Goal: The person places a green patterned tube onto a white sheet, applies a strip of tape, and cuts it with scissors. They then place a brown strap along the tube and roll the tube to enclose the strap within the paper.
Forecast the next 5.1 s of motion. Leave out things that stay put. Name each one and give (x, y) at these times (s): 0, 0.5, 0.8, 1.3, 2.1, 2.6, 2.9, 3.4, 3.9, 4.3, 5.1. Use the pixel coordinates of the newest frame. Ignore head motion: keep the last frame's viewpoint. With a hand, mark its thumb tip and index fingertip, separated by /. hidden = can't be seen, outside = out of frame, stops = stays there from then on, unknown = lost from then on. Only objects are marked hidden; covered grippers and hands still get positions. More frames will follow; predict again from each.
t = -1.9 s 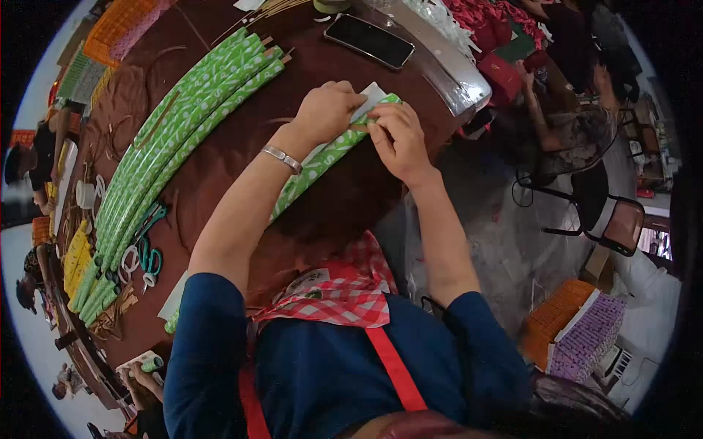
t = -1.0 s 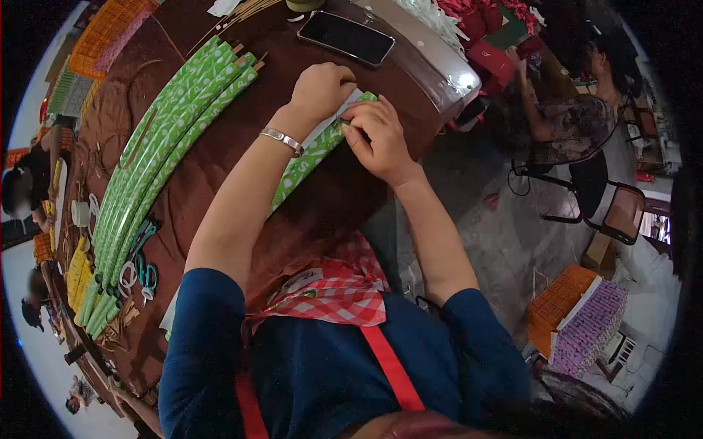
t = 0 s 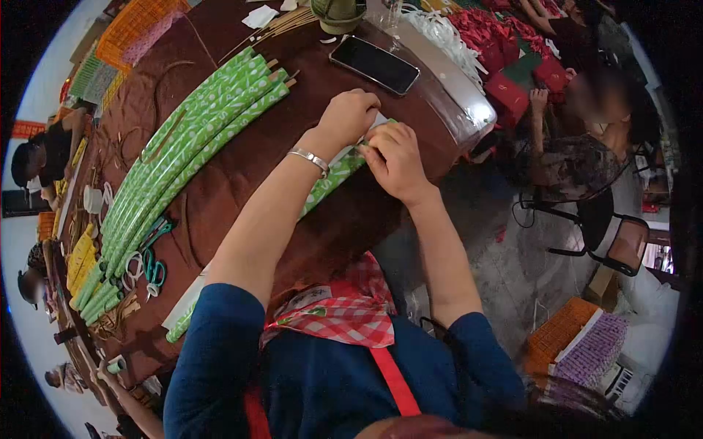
brown paper strap: (269, 157) (267, 158) (269, 157) (261, 164) (263, 169) (260, 169) (261, 169) (256, 172) (259, 172) (258, 184) (262, 205)
left hand: (374, 107)/(375, 106) (371, 107)/(372, 103) (376, 110)/(369, 107) (370, 110)/(367, 107) (375, 111)/(374, 108) (375, 111)/(372, 106) (373, 110)/(372, 106) (368, 104)/(367, 104) (382, 106)/(367, 105) (362, 103)/(353, 103) (254, 182)/(249, 166)

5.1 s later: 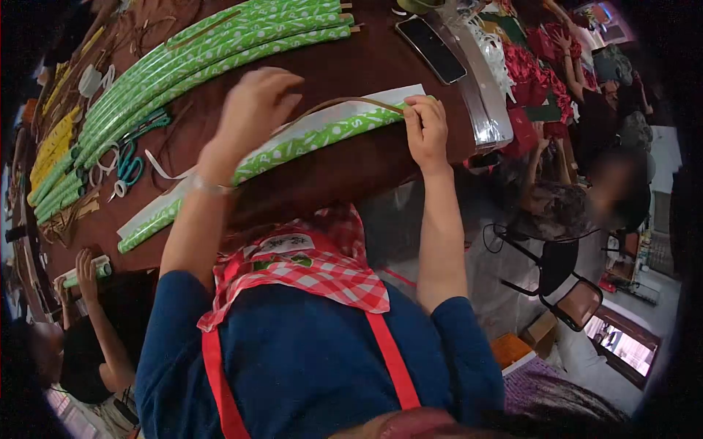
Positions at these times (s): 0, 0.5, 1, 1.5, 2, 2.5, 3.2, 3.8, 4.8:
brown paper strap: (283, 126) (317, 117) (267, 138) (267, 141) (263, 140) (252, 140) (255, 142) stops
white tape backing strip: (157, 168) (160, 164) (167, 156) (172, 154) (171, 154) (166, 171) (163, 176) (163, 177) (164, 187)
left hand: (294, 96)/(296, 80) (308, 120)/(308, 115) (257, 142)/(258, 138) (255, 146)/(255, 143) (250, 142)/(250, 145) (243, 151)/(240, 149) (246, 155)/(242, 151) stops
right hand: (404, 110)/(409, 112) (408, 108)/(412, 110) (417, 98)/(417, 94) (429, 84)/(433, 90) (434, 81)/(436, 89) (461, 106)/(463, 95) (460, 110)/(457, 107) (452, 109)/(453, 107) (445, 87)/(445, 81)

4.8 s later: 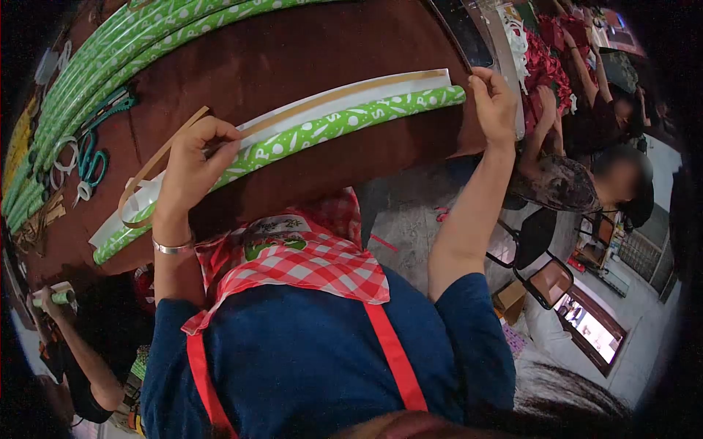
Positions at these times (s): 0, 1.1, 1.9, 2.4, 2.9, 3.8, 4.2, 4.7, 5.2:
brown paper strap: (250, 131) (246, 122) (261, 113) (280, 124) (291, 131) (264, 128) (247, 130) stops
white tape backing strip: (134, 189) (134, 180) (159, 155) stops
left hand: (234, 145)/(234, 137) (231, 133)/(232, 130) (233, 142)/(228, 144) (234, 145)/(238, 142) (240, 146)/(240, 135) (229, 138)/(234, 136) (219, 141)/(224, 135) (219, 141)/(228, 134) (221, 146)/(231, 137)
right hand: (474, 77)/(473, 70) (306, 117)/(311, 96) (361, 58)/(361, 52) (453, 117)/(464, 118) (459, 218)/(472, 219) (533, 128)/(528, 128) (477, 87)/(475, 92) (460, 76)/(462, 80) (455, 74)/(458, 80)

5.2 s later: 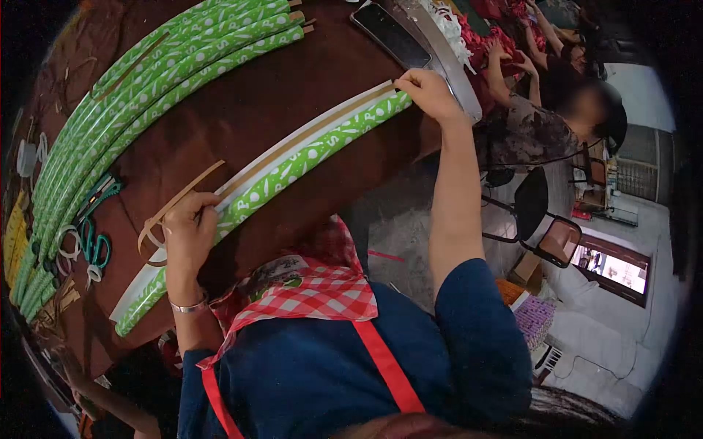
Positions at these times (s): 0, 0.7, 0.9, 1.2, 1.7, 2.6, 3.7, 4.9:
white tape backing strip: (152, 227) (153, 223) (153, 223) (152, 223) (152, 222) (153, 221) (159, 218) (167, 215)
right hand: (396, 82)/(402, 86) (394, 82)/(401, 85) (394, 81)/(401, 85) (396, 82)/(402, 85) (398, 81)/(402, 85) (399, 80)/(404, 84) (415, 79)/(416, 76) (263, 197)/(261, 181)

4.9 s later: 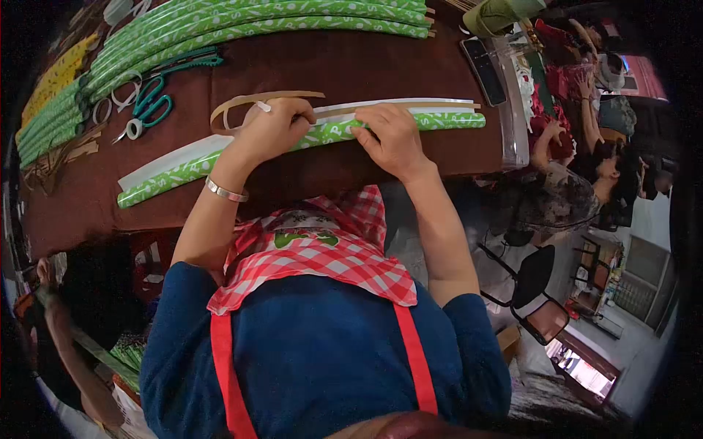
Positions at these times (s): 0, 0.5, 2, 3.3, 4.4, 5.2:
brown paper strap: (326, 113) (307, 123) (319, 116) (285, 123) (255, 131) (252, 132)
white tape backing strip: (258, 104) (234, 111) (239, 115) (131, 154) (108, 161) (109, 159)
left hand: (303, 121)/(308, 116) (282, 127)/(288, 121) (212, 111)/(205, 117) (264, 127)/(256, 116) (184, 155)/(181, 150) (182, 155)/(178, 152)

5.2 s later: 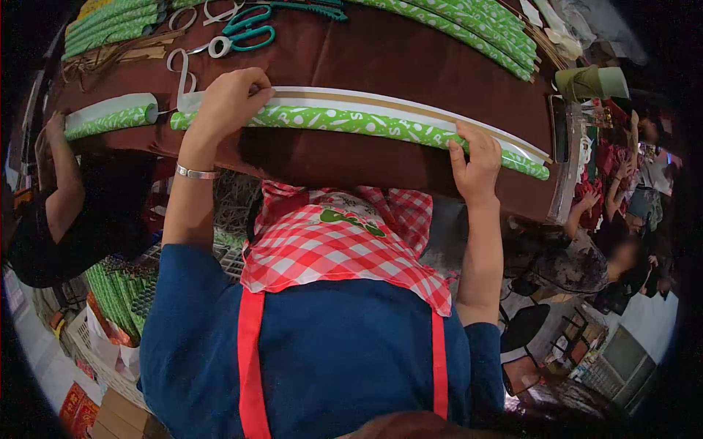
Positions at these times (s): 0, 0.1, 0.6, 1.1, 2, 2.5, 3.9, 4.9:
brown paper strap: (357, 100) (358, 99) (361, 101) (353, 102) (309, 99) (304, 99) stops
white tape backing strip: (182, 66) (182, 65) (184, 65) (179, 67) (168, 71) (167, 65) (138, 203) (208, 198)
left hand: (270, 93)/(264, 89) (270, 93)/(264, 89) (271, 92)/(264, 88) (267, 95)/(264, 89) (233, 96)/(232, 89) (218, 84)/(216, 80) (41, 247)/(50, 244) (188, 101)/(186, 103)
right hand: (450, 142)/(460, 129) (450, 142)/(461, 129) (446, 151)/(463, 130) (393, 145)/(399, 117) (311, 131)/(304, 111) stops

